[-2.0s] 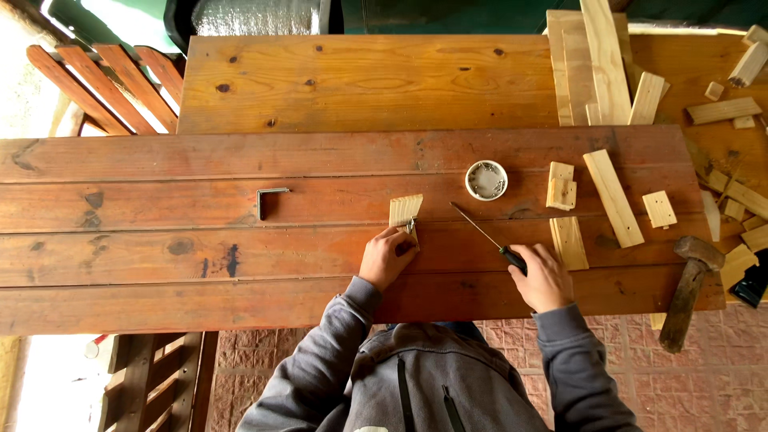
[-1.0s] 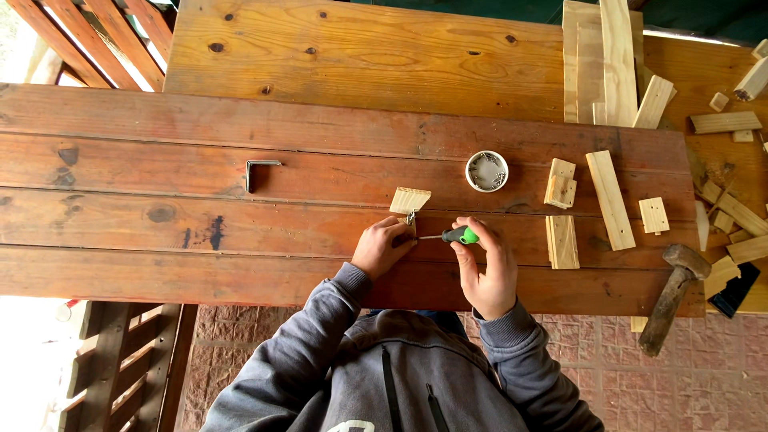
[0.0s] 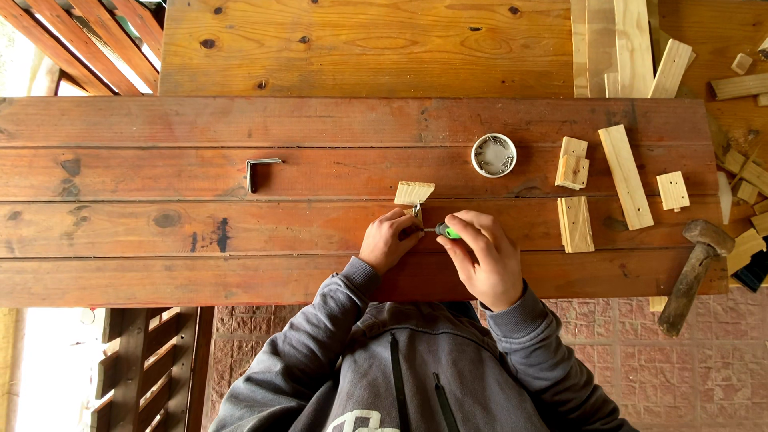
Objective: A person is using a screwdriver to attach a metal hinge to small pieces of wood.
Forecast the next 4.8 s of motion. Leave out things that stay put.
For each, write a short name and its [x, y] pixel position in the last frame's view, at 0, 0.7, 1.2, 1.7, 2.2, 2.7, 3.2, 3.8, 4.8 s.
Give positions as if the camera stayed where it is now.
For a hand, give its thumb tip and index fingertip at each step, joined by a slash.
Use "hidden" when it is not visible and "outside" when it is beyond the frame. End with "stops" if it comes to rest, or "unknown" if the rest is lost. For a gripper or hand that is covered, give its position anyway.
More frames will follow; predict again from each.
screwdriver with green and black handle: [442, 229] [442, 223] [436, 222] [436, 221] [436, 223] [435, 227] [436, 223] [428, 223] [441, 209]
left hand: [421, 236]/[419, 228] [421, 236]/[421, 229] [421, 236]/[421, 228] [421, 236]/[420, 228] [419, 237]/[415, 224] [420, 240]/[420, 224] [421, 238]/[421, 224] [425, 233]/[415, 227] [412, 236]/[410, 214]
right hand: [443, 236]/[449, 212] [441, 228]/[444, 207] [440, 231]/[443, 213] [440, 228]/[450, 215] [434, 229]/[440, 214] [442, 232]/[433, 208] [427, 226]/[440, 213] [428, 230]/[422, 212] [437, 216]/[441, 193]

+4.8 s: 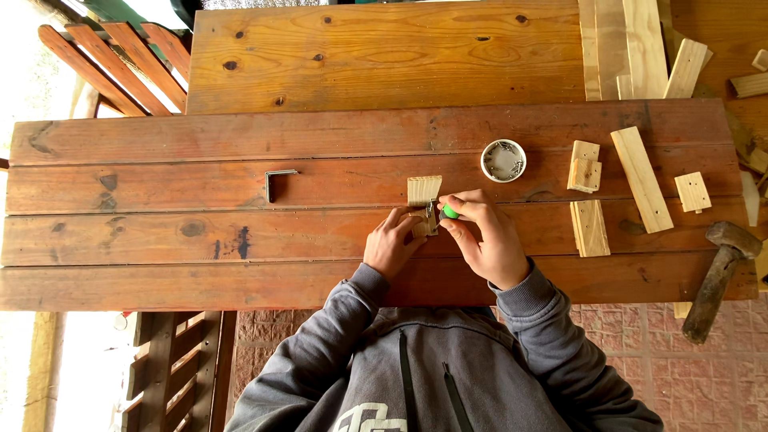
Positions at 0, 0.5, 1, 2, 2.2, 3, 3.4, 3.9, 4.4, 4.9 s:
screwdriver with green and black handle: [446, 212] [442, 217] [436, 221] [440, 230] [439, 228] [447, 227] [446, 230] [450, 223] stops
right hand: [443, 219]/[446, 197] [445, 224]/[440, 203] [436, 228]/[435, 211] [430, 236]/[438, 217] [433, 231]/[439, 213] [443, 229]/[448, 212] [450, 234]/[439, 217] [445, 227]/[453, 211] [452, 236]/[446, 216] [447, 233]/[452, 212]

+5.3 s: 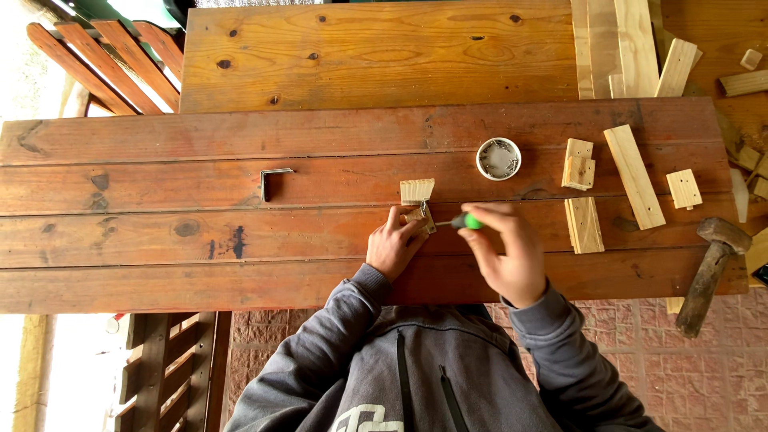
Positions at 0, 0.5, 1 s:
screwdriver with green and black handle: [460, 222] [507, 212] [503, 211]
right hand: [463, 230]/[470, 208] [532, 234]/[542, 227] [464, 220]/[469, 209]

